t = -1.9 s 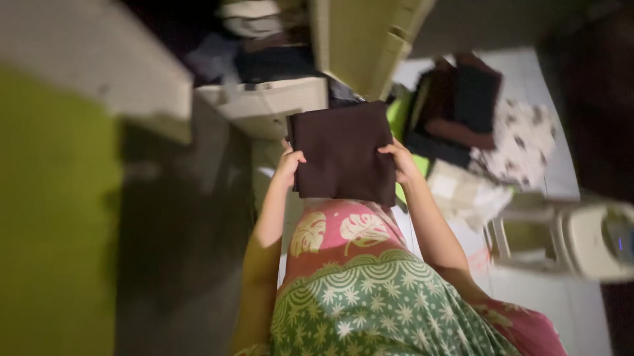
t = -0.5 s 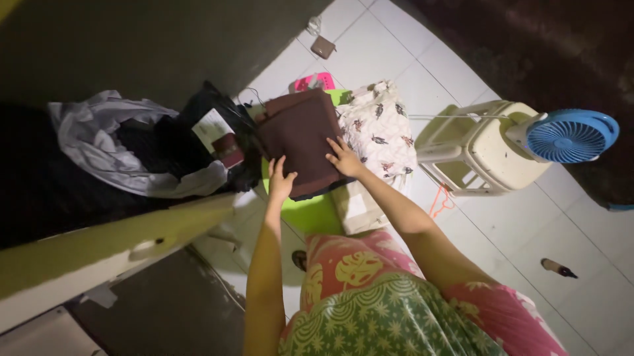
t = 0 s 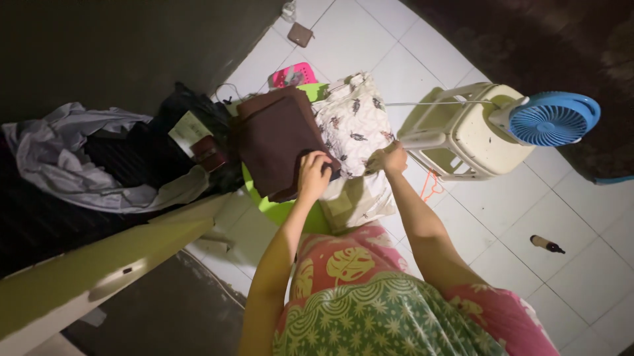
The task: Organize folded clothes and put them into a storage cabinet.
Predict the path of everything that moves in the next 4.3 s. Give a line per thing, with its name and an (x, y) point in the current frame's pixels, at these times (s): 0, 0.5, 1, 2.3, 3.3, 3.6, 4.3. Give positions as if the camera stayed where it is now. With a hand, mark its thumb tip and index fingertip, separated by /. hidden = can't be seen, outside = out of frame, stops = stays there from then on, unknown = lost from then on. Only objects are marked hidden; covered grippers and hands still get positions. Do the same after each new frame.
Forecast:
white patterned folded garment: (354, 124) (336, 143) (246, 207) (228, 150) (242, 155) stops
beige and blue folded clothes stack: hidden (362, 115) (362, 115) (362, 115) (337, 132) (337, 140) (335, 132)
left hand: (328, 167)/(328, 161) (320, 181)/(320, 174) (229, 204)/(254, 208) (201, 179)/(184, 158) (320, 174)/(320, 166) (339, 171)/(335, 155) (343, 169)/(338, 157)
right hand: (380, 149)/(399, 140) (343, 145)/(339, 132) (253, 222)/(234, 195) (282, 164)/(294, 129) (353, 145)/(363, 134) (345, 145)/(368, 124) (338, 149)/(352, 132)

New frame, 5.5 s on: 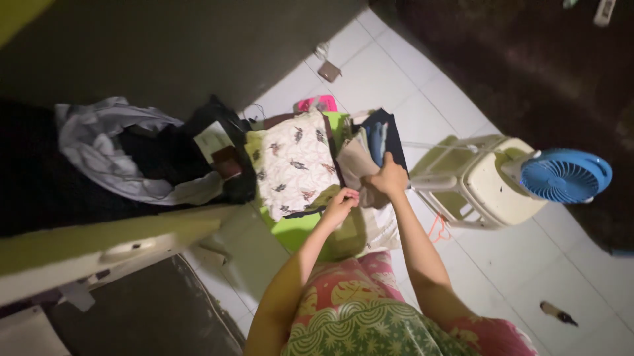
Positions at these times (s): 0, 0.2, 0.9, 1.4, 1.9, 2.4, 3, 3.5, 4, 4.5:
beige and blue folded clothes stack: (362, 160) (356, 174) (180, 291) outside outside outside outside outside outside outside
left hand: (354, 200)/(357, 194) (335, 200)/(336, 195) (176, 291)/(196, 267) outside/(112, 331) outside outside outside outside outside outside
right hand: (363, 180)/(385, 162) (353, 191)/(381, 168) (233, 250)/(207, 249) (112, 327)/(97, 328) outside outside outside outside outside outside

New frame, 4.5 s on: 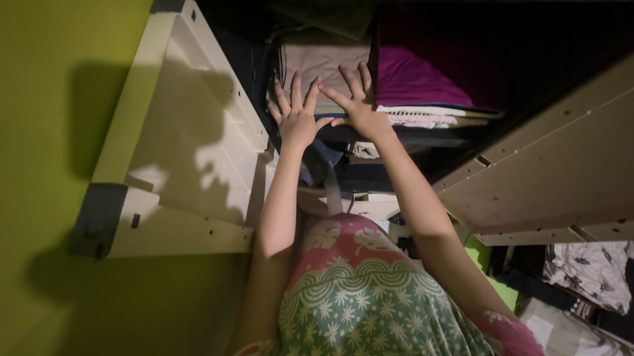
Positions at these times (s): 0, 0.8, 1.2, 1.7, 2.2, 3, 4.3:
left hand: (332, 120)/(319, 79) (345, 146)/(339, 131) (360, 73)/(358, 57) (355, 78)/(348, 57) (355, 78)/(346, 57) (348, 89)/(341, 69) (404, 164)/(397, 145)
right hand: (332, 125)/(321, 86) (355, 147)/(360, 128) (373, 63)/(369, 50) (367, 39)/(372, 27) (370, 21)/(374, 11) (363, 26)/(367, 16) (403, 191)/(411, 160)

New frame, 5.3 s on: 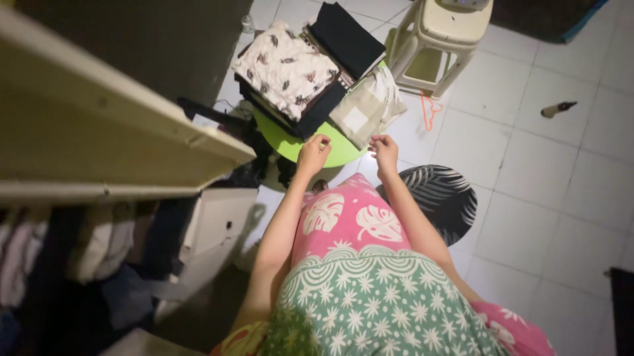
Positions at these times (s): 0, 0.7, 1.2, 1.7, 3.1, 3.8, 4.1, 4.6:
black-topped folded clothes stack: (345, 42) (345, 42) (345, 51) (344, 35) (329, 29) (330, 23) (332, 28) (345, 31)
left hand: (330, 146)/(328, 141) (351, 111)/(352, 109) (358, 99)/(350, 94) (368, 83)/(353, 63) (340, 73)/(347, 53) (340, 67)/(344, 53) (346, 72)/(350, 59) (359, 64)/(362, 53)
right hand: (375, 142)/(372, 138) (373, 118)/(375, 114) (377, 81)/(384, 74) (371, 66)/(384, 63) (358, 75)/(355, 77) (353, 80)/(348, 81) (360, 70)/(353, 77) (365, 67)/(353, 63)

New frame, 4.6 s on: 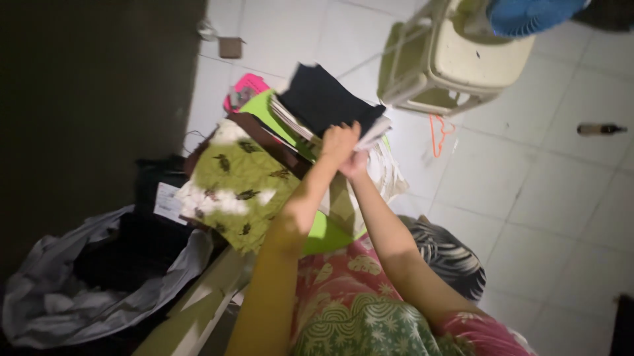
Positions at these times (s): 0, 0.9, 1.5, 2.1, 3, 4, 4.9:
black-topped folded clothes stack: (330, 107) (307, 282) outside outside outside outside outside
left hand: (348, 134)/(352, 119) (251, 279)/(187, 256) outside/(200, 340) outside outside outside outside
right hand: (355, 138)/(341, 130) (312, 210)/(277, 207) (260, 321)/(235, 335) outside outside outside outside

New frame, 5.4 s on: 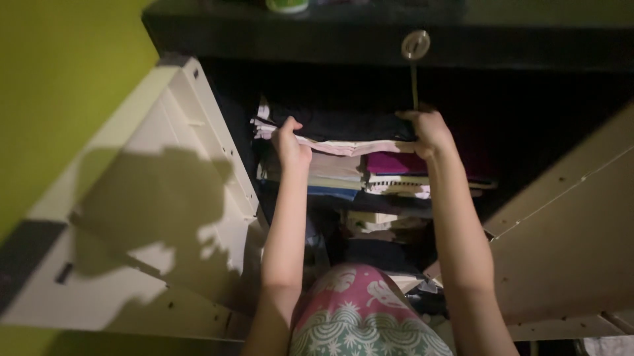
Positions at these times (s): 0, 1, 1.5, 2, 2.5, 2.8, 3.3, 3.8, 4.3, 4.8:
black-topped folded clothes stack: (339, 124) (325, 86) (325, 86) (334, 116) (330, 115) (332, 89) (333, 103) stops
left hand: (298, 122)/(292, 122) (298, 162)/(294, 158) (308, 157)/(304, 156) (313, 106)/(317, 100) (291, 77)/(297, 70) (284, 70)/(287, 66) (287, 97)/(281, 94) (302, 158)/(305, 153) (327, 224)/(332, 223) (411, 277)/(410, 276)
right hand: (404, 115)/(400, 110) (383, 154)/(389, 130) (375, 164)/(373, 143) (368, 93)/(359, 91) (368, 100)/(366, 101) (378, 87)/(371, 84) (390, 90)/(391, 85) (405, 155)/(418, 140) (431, 234)/(447, 221) (484, 322)/(516, 318)

